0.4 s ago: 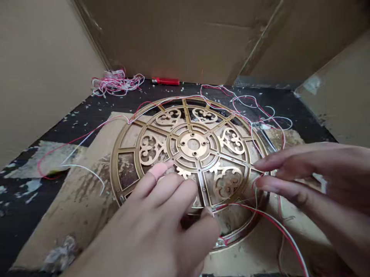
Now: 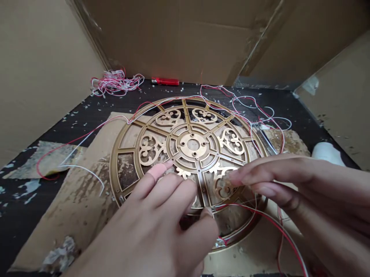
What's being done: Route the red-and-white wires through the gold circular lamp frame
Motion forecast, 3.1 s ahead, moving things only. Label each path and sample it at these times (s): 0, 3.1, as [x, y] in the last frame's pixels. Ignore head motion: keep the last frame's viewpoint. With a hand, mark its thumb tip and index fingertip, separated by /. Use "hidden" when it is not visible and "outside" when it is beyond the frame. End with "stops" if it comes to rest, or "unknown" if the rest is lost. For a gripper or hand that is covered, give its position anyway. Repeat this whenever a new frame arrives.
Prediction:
red-and-white wire pair: [237, 205] [227, 203]
left hand: [189, 213]/[194, 238] [205, 235]/[202, 233]
right hand: [243, 189]/[230, 185] [234, 214]/[255, 219]

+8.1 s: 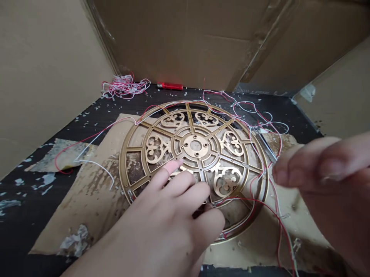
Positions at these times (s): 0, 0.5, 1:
red-and-white wire pair: [238, 199] [246, 196] [245, 197]
left hand: [200, 223]/[201, 219] [198, 218]/[203, 241] [200, 216]/[204, 233]

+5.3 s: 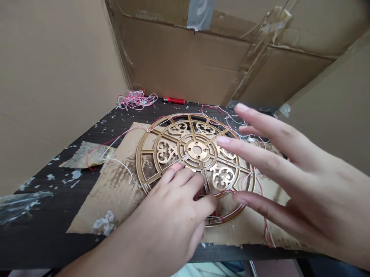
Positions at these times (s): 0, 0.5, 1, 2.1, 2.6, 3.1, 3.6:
left hand: [200, 201]/[209, 214] [201, 204]/[205, 220] [200, 203]/[203, 217] [201, 205]/[208, 209] [194, 200]/[207, 207] [197, 202]/[206, 209] [209, 208]/[207, 204]

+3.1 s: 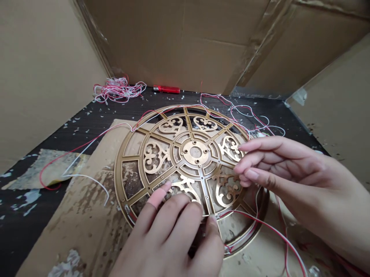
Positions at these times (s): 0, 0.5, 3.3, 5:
red-and-white wire pair: [238, 212] [238, 211] [253, 231] [239, 214]
left hand: [197, 224]/[208, 231] [212, 227]/[209, 222] unknown
right hand: [232, 164]/[232, 153] [218, 190]/[236, 179] [222, 207]/[224, 224] [254, 178]/[267, 209]

